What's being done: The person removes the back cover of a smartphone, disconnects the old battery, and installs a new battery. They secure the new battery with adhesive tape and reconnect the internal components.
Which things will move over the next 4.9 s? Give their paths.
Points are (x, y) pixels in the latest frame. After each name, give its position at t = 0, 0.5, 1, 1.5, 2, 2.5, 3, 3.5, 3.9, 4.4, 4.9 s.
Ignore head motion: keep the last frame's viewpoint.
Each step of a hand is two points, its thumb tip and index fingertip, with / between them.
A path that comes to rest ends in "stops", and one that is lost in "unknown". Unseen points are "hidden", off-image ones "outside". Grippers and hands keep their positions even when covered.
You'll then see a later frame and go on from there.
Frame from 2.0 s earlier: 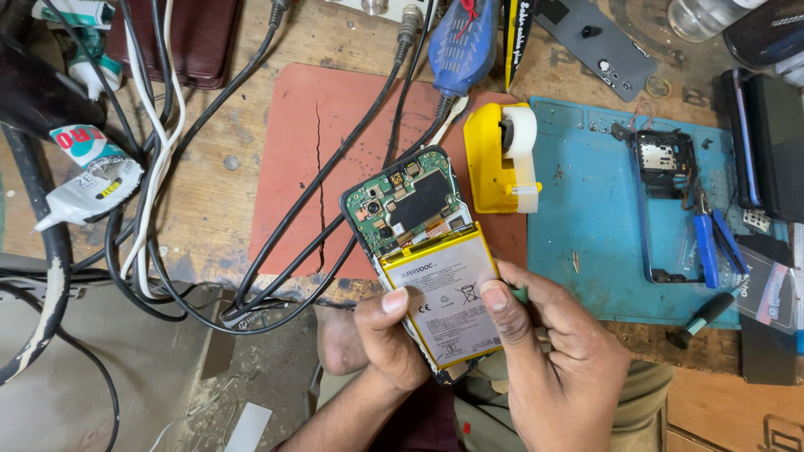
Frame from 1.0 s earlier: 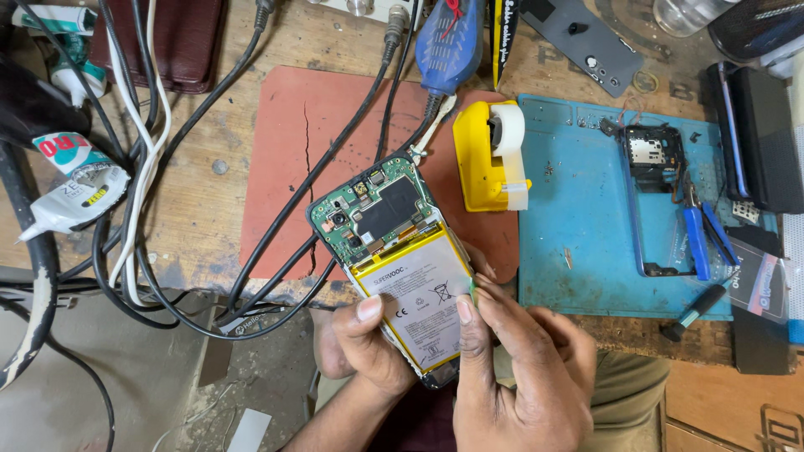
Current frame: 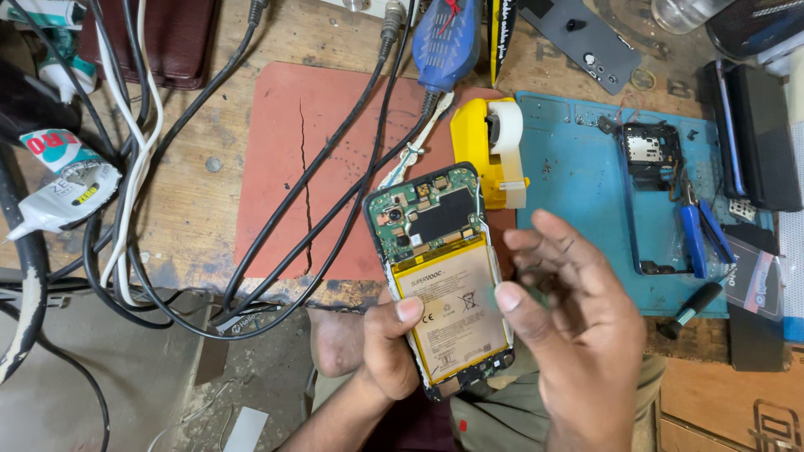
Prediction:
opened smartphone: (440, 279) (462, 306) (463, 314) (492, 313) (500, 325) (489, 336) (494, 342) (497, 343) (498, 339) (493, 335) (497, 340)
yellow-edged phone battery: (451, 310) (466, 340) (464, 347) (489, 343) (493, 358) (483, 367) (488, 376) stops
left hand: (407, 305)/(465, 258) (433, 344)/(489, 273) (428, 347)/(489, 290) (491, 340)/(492, 292) (494, 360)/(500, 306) (486, 359)/(488, 309) (488, 368)/(493, 311) (491, 367)/(496, 312) (492, 363)/(496, 307) (490, 359)/(492, 302) (492, 363)/(496, 310)
right hand: (504, 289)/(541, 220) (503, 272)/(511, 211) (503, 280)/(532, 213) (552, 290)/(538, 239) (546, 313)/(531, 284) (577, 322)/(555, 270) (576, 318)/(587, 262) (584, 315)/(588, 281) (571, 311)/(578, 267) (566, 299)/(581, 255) (585, 302)/(588, 284)

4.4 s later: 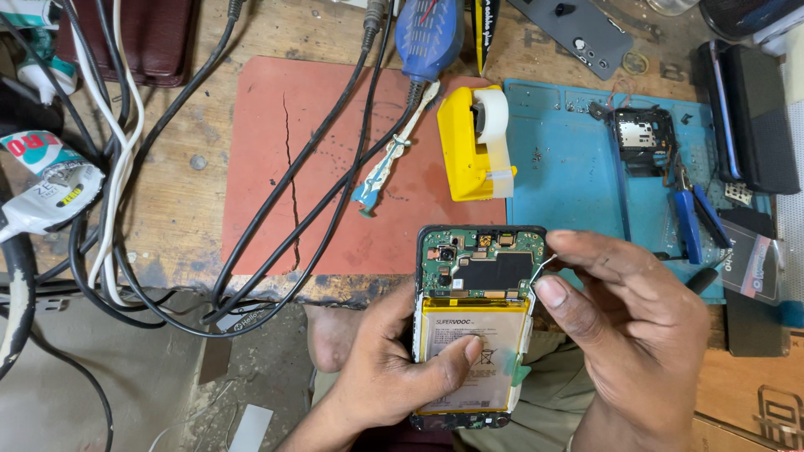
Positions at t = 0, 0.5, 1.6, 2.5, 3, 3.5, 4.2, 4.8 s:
opened smartphone: (476, 325) (480, 330) (486, 327) (499, 331) (501, 332) (505, 337) stops
yellow-edged phone battery: (471, 355) (473, 361) (481, 360) (490, 357) (491, 359) stops
left hand: (473, 349)/(475, 292) (475, 354)/(479, 300) (481, 354)/(487, 299) (491, 368)/(497, 298) (494, 370)/(488, 301) (494, 377)/(492, 314) (496, 373)/(497, 309) (496, 372)/(503, 302)
right hand: (550, 287)/(564, 242) (568, 289)/(570, 271) (559, 276)/(574, 246) (583, 298)/(598, 249) (575, 310)/(595, 291) (580, 309)/(604, 295) (597, 318)/(608, 263) (603, 311)/(576, 277)

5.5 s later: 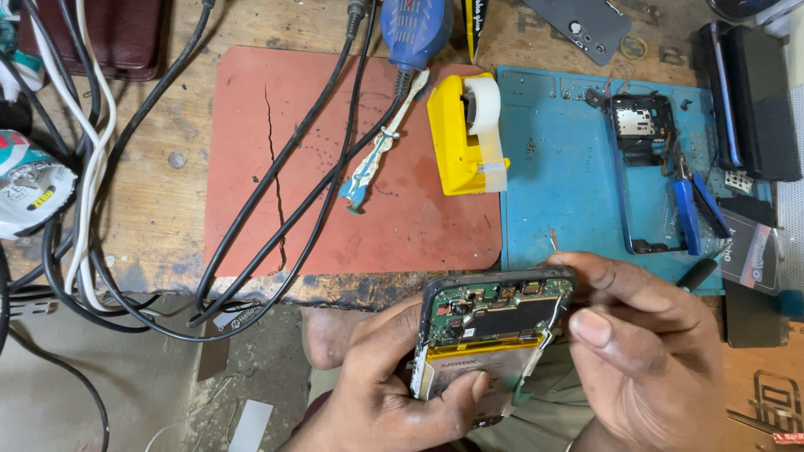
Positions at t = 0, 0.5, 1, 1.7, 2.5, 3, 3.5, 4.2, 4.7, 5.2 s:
opened smartphone: (486, 344) (485, 343) (487, 338) (479, 341) (461, 344) (458, 346) (400, 280) (514, 296) (433, 259) (394, 233)
yellow-edged phone battery: (477, 377) (476, 374) (478, 367) (471, 374) (455, 378) (453, 380) (415, 309) (540, 308) (451, 263) (413, 236)
blue and white toothbrush: (383, 139) (383, 139) (383, 139) (383, 139) (383, 139) (383, 139) (383, 139) (383, 139) (350, 112) (349, 132)
black cables: (274, 197) (274, 197) (274, 197) (274, 197) (274, 197) (274, 197) (274, 197) (274, 197) (279, 150) (262, 168)
left hand: (482, 379)/(483, 304) (479, 384)/(484, 311) (479, 378)/(482, 308) (472, 376)/(477, 296) (457, 369)/(460, 300) (455, 369)/(461, 301) (409, 297)/(378, 240) (409, 311)/(385, 278) (269, 174)/(307, 140) (349, 267)/(356, 177)
right hand: (593, 322)/(565, 267) (567, 316)/(573, 267) (563, 306)/(571, 257) (543, 324)/(551, 251) (551, 324)/(538, 249) (534, 346)/(537, 275) (482, 376)/(490, 295) (590, 334)/(616, 275) (504, 276)/(538, 222) (448, 237)/(518, 194)

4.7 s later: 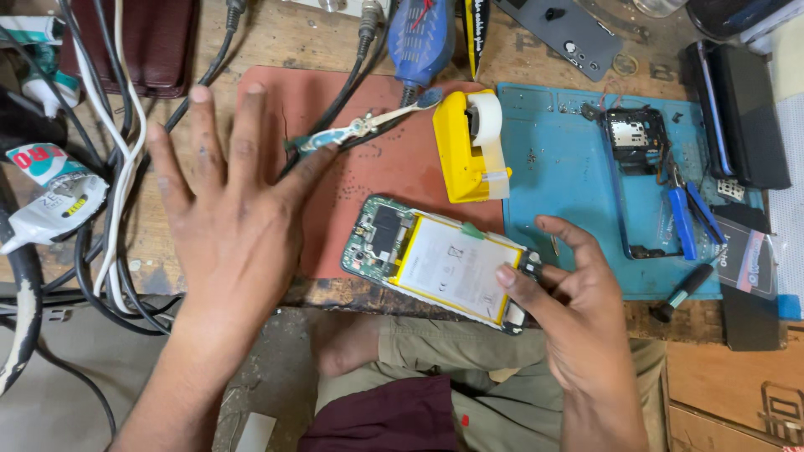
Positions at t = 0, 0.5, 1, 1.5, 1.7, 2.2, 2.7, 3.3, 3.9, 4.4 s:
opened smartphone: (440, 264) (405, 239) (390, 235) (386, 233) (395, 232) (416, 215) (423, 219) stops
yellow-edged phone battery: (457, 267) (423, 240) (407, 235) (410, 233) (418, 232) (440, 216) stops
yellow tape dispenser: (471, 146) (471, 146) (471, 146) (470, 137) (514, 124) (600, 244) (620, 242) stops
blue and white toothbrush: (363, 126) (359, 145) stops
black cables: (297, 161) (280, 177) (280, 195) stops
left hand: (291, 181)/(326, 150) (365, 266)/(372, 183) (383, 269)/(372, 172) (391, 270)/(374, 179) (400, 270)/(383, 183) (450, 258)/(437, 168) (618, 316)/(679, 228) (604, 305)/(661, 248) (639, 313)/(648, 254) (650, 297)/(651, 252)
right hand: (508, 276)/(539, 227) (455, 240)/(520, 199) (450, 228)/(529, 173) (446, 177)/(538, 105) (503, 151)/(605, 99) (579, 272)/(704, 254) (685, 314)/(642, 307) (662, 315)/(655, 318) (642, 322)/(631, 320) (627, 313)/(616, 310)

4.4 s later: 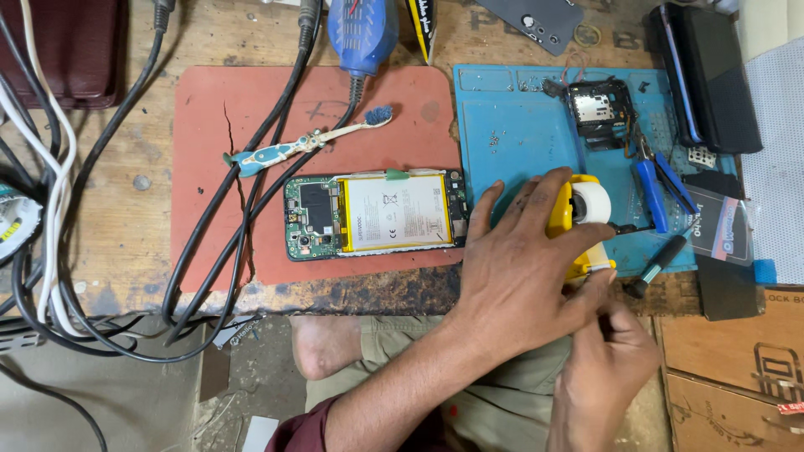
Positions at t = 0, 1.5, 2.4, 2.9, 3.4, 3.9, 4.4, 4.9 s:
yellow-edged phone battery: (396, 212) (396, 212) (409, 212) (412, 215) stops
yellow tape dispenser: (579, 227) (558, 229) stops
piece of clear tape: hidden (457, 292) (455, 169) (418, 159) (402, 180) (399, 180) stops
left hand: (608, 280)/(606, 232) (315, 353)/(439, 295) (432, 259)/(404, 157) (423, 262)/(404, 181) (419, 262)/(393, 187) stops
right hand: (595, 295)/(585, 293) (466, 330)/(483, 326) (471, 174)/(489, 145) (431, 153)/(450, 79) (415, 185)/(422, 107) (419, 185)/(435, 102) (415, 179)/(414, 105) (415, 193)/(414, 115)

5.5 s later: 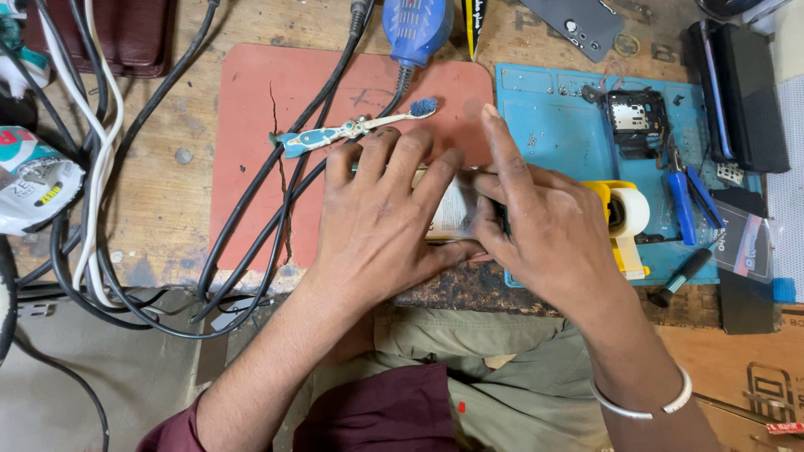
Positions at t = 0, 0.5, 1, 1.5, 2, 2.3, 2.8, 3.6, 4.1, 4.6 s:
yellow-edged phone battery: (448, 208) (452, 210) (450, 205) (432, 204) stops
yellow tape dispenser: (616, 226) (616, 226) (616, 226) (618, 236) (623, 236) stops
piece of clear tape: hidden hidden hidden hidden hidden hidden hidden hidden (614, 295) (646, 312)
left hand: (469, 252)/(447, 164) (470, 250)/(453, 172) (477, 252)/(438, 197) (605, 308)/(623, 197) (617, 293)/(665, 197) (608, 296)/(644, 190) (601, 293)/(662, 197) (610, 296)/(659, 203) (611, 294)/(662, 207) (618, 316)/(665, 299)
right hand: (485, 206)/(495, 106) (482, 251)/(512, 154) (520, 249)/(563, 173) (692, 267)/(663, 258) (673, 261)/(649, 260) (670, 260)/(647, 261) (656, 255)/(639, 258) (679, 283)/(667, 286) (631, 293)/(626, 292) (705, 336)/(655, 328)

